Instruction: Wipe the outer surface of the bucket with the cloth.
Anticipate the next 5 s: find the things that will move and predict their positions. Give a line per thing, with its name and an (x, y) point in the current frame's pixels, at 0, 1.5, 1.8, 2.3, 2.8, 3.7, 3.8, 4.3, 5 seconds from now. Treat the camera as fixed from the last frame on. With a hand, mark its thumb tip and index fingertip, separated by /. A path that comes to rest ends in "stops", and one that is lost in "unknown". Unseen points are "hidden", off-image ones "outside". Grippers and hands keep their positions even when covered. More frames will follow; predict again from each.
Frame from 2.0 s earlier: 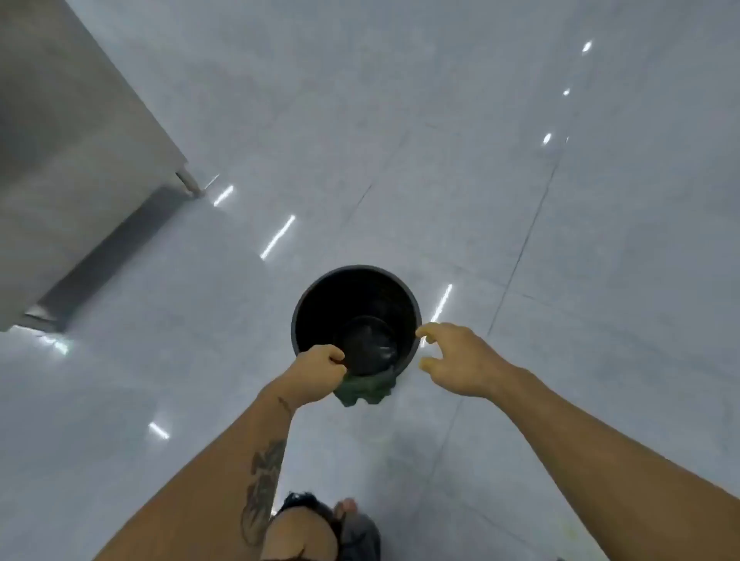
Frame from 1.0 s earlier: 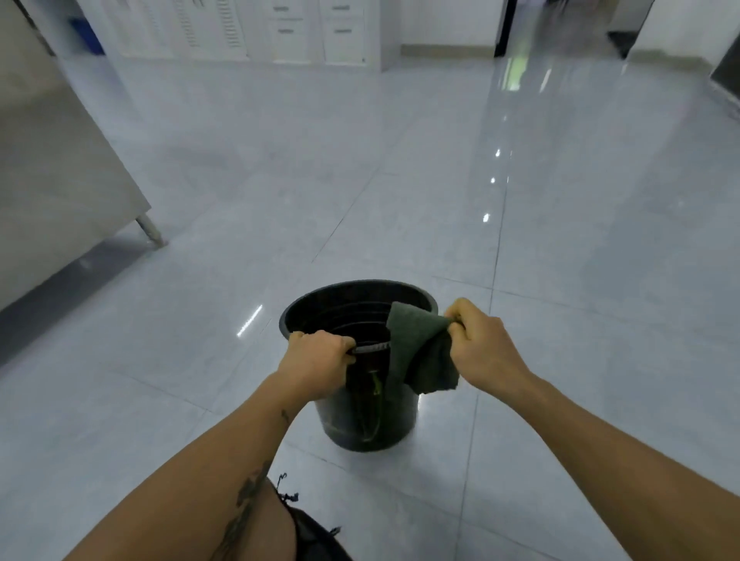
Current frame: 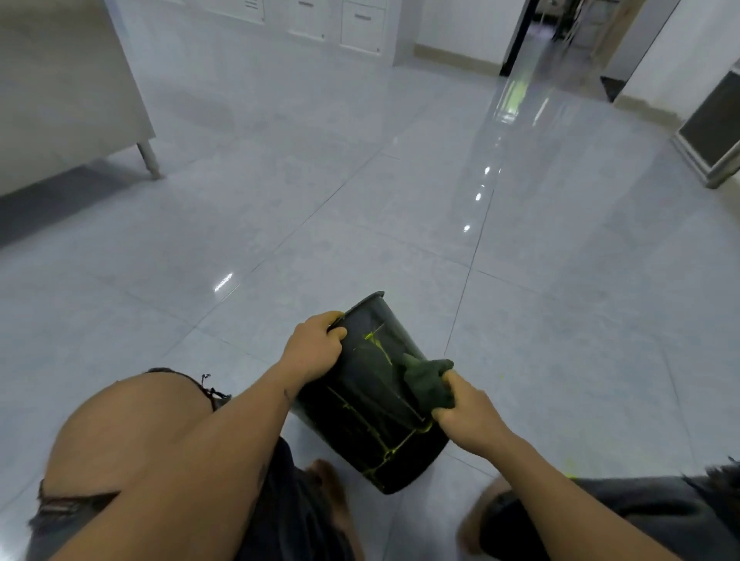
black plastic bucket: (370, 396) (374, 381) (382, 381) (384, 381) (380, 387) (386, 388) (390, 390) (386, 390) (380, 390)
dark green cloth: (429, 381) (388, 303) (424, 334) (434, 344) (428, 366) (448, 362) (442, 351) (420, 346) (461, 376)
left hand: (340, 329)/(347, 319) (343, 329)/(367, 310) (348, 322)/(369, 306) (358, 319)/(367, 287) (354, 325)/(368, 294) (354, 325)/(374, 300) (357, 329)/(378, 302) (363, 319)/(379, 301) (353, 315)/(359, 292)
right hand: (440, 414)/(435, 395) (395, 336)/(380, 320) (433, 350)/(425, 340) (432, 368)/(431, 335) (427, 421)/(419, 366) (451, 390)/(437, 356) (447, 364)/(430, 346) (434, 392)/(408, 356) (454, 410)/(454, 368)

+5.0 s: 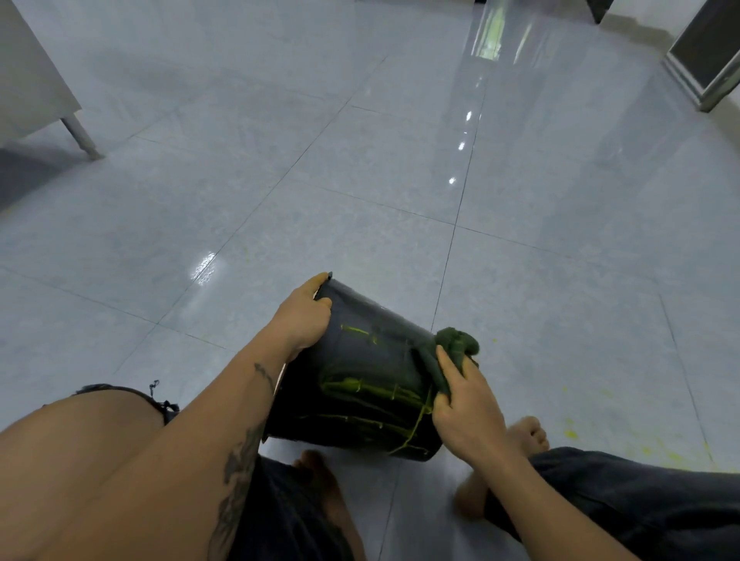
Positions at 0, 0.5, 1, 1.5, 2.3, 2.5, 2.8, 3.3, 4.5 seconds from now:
black plastic bucket: (361, 376) (354, 376) (365, 384) (368, 381) (377, 382) (377, 384) (383, 374) (376, 379) (366, 386)
dark green cloth: (446, 355) (372, 333) (369, 308) (402, 318) (416, 324) (365, 299) (440, 343) (456, 355) (420, 367)
left hand: (320, 298)/(326, 270) (321, 297)/(326, 270) (323, 305)/(338, 278) (324, 299)/(340, 277) (333, 291)/(351, 276) (335, 287)/(347, 272) (342, 274)/(351, 267) (335, 317)/(336, 285) (327, 295)/(333, 279)
right hand: (442, 391)/(440, 344) (375, 376)/(362, 336) (365, 330)/(361, 290) (402, 321)/(396, 305) (419, 325)/(410, 317) (363, 321)/(353, 288) (444, 359)/(435, 330) (460, 365)/(452, 339) (408, 394)/(411, 345)

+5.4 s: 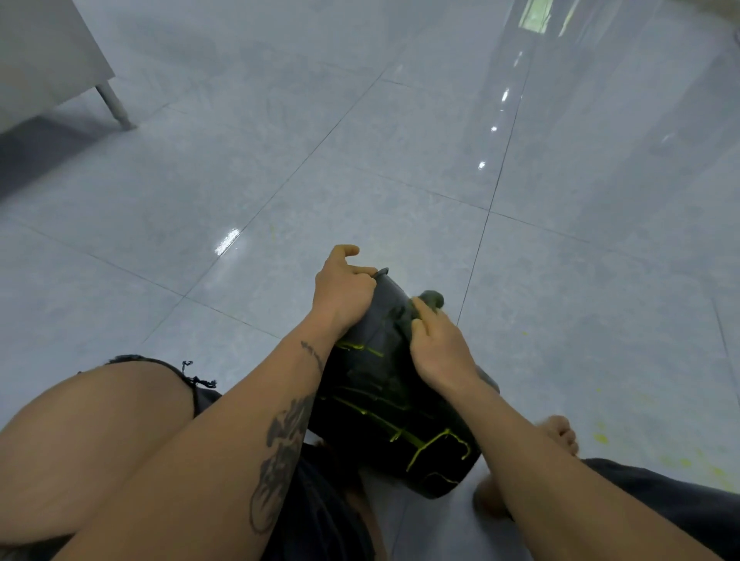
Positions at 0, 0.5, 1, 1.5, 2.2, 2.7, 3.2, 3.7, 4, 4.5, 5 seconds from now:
black plastic bucket: (391, 387) (394, 377) (400, 362) (401, 362) (409, 371) (409, 364) (409, 360) (409, 366) (416, 363) (419, 369) (421, 366)
dark green cloth: (420, 312) (446, 338) (446, 340) (428, 336) (413, 294) (438, 314) (440, 327) (466, 326) (407, 307) (423, 300) (490, 340)
left hand: (363, 284)/(359, 251) (374, 276)/(378, 275) (367, 286)/(380, 285) (365, 282)/(381, 263) (361, 289)/(377, 270) (365, 278)/(381, 265) (369, 274)/(381, 264) (373, 283)/(382, 269) (373, 282)/(385, 275) (371, 281)/(374, 272) (374, 272)/(375, 258)
right hand: (419, 318)/(410, 302) (448, 370)/(434, 335) (443, 372)/(431, 330) (427, 386)/(409, 339) (420, 305)/(409, 277) (448, 325)/(435, 296) (443, 362)/(432, 317) (469, 345)/(464, 312) (405, 355)/(390, 305) (426, 321)/(413, 291) (490, 367)/(481, 327)

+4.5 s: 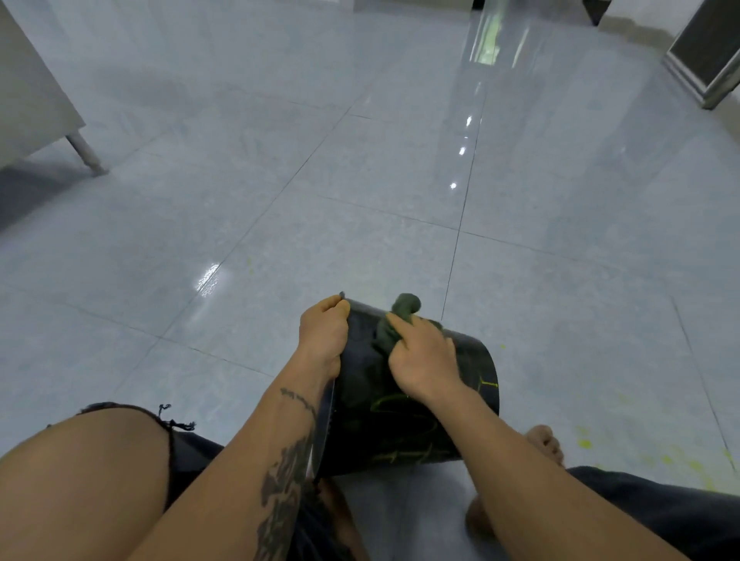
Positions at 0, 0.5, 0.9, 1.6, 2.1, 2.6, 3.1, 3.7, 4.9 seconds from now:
black plastic bucket: (399, 391) (400, 388) (400, 398) (392, 385) (387, 381) (387, 381) (393, 375) (388, 395) (387, 402)
dark green cloth: (397, 323) (465, 356) (470, 364) (456, 340) (410, 341) (389, 323) (435, 325) (388, 342) (387, 365)
left hand: (346, 308)/(349, 299) (347, 299)/(347, 285) (345, 312)/(354, 299) (333, 296)/(345, 284) (332, 294)/(347, 283) (333, 301)/(345, 288) (344, 315)/(349, 300) (358, 300)/(371, 298) (349, 308)/(356, 317)
right hand: (401, 343)/(387, 314) (466, 382)/(456, 344) (473, 390)/(468, 349) (460, 351)/(453, 331) (413, 381)/(403, 338) (386, 343)/(382, 315) (432, 332)/(433, 312) (386, 394)/(366, 345) (402, 407)/(377, 364)

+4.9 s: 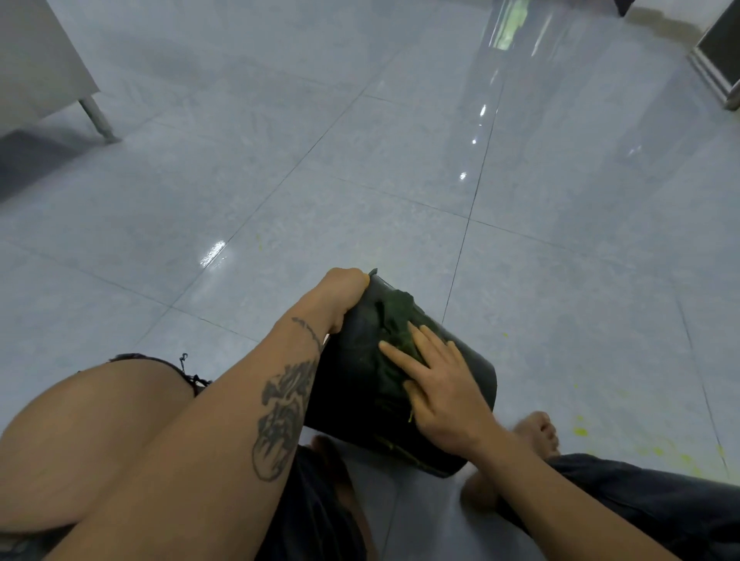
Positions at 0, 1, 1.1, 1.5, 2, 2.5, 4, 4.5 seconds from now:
black plastic bucket: (393, 376) (401, 364) (401, 365) (405, 366) (402, 364) (402, 371) (402, 373) (400, 367)
dark green cloth: (395, 340) (460, 335) (474, 340) (479, 354) (435, 324) (444, 318) (424, 331) (426, 339)
left hand: (360, 284)/(367, 292) (364, 280)/(362, 261) (362, 283)/(363, 263) (358, 281)/(357, 263) (356, 283)/(354, 264) (357, 288)/(354, 269) (363, 294)/(362, 272) (364, 289)/(364, 268)
right hand: (408, 381)/(385, 338) (468, 348)/(461, 321) (479, 350)/(474, 327) (478, 382)/(474, 343) (439, 350)/(430, 313) (454, 328)/(444, 308) (405, 363)/(410, 317) (402, 381)/(410, 329)

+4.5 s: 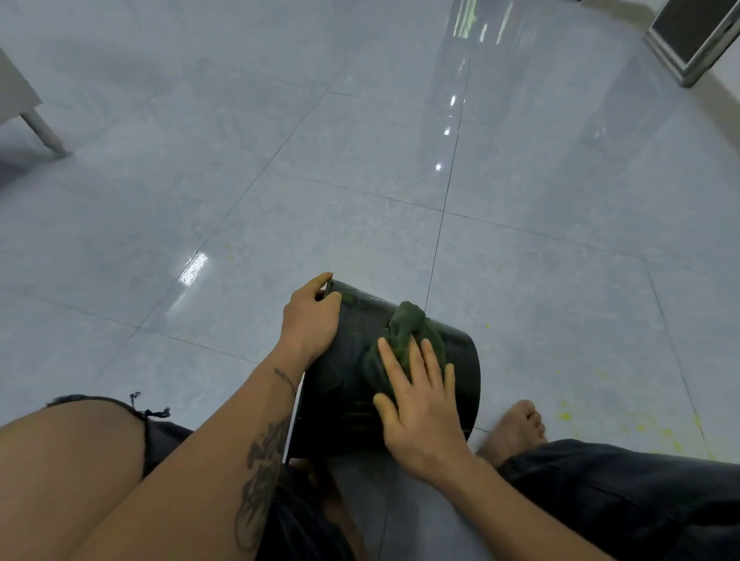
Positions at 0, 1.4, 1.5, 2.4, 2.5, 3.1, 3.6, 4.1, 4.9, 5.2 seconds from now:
black plastic bucket: (379, 372) (380, 368) (382, 368) (391, 366) (386, 365) (377, 417) (396, 375) (392, 384) (390, 378) (392, 377)
dark green cloth: (401, 342) (447, 338) (462, 337) (480, 361) (462, 351) (412, 364) (467, 349) (409, 338) (427, 346) (412, 335)
left hand: (335, 295)/(335, 274) (332, 283)/(333, 270) (335, 294)/(335, 273) (327, 298)/(343, 279) (326, 297)/(341, 276) (334, 302)/(341, 292) (352, 288)/(361, 271) (349, 291)/(359, 277) stops
right hand: (380, 389)/(384, 334) (447, 360)/(436, 326) (466, 353)/(457, 326) (489, 376)/(481, 344) (467, 374)/(455, 343) (421, 385)/(405, 352) (468, 370)/(462, 338) (426, 381)/(402, 342) (438, 386)/(419, 340) (409, 372)/(403, 320)

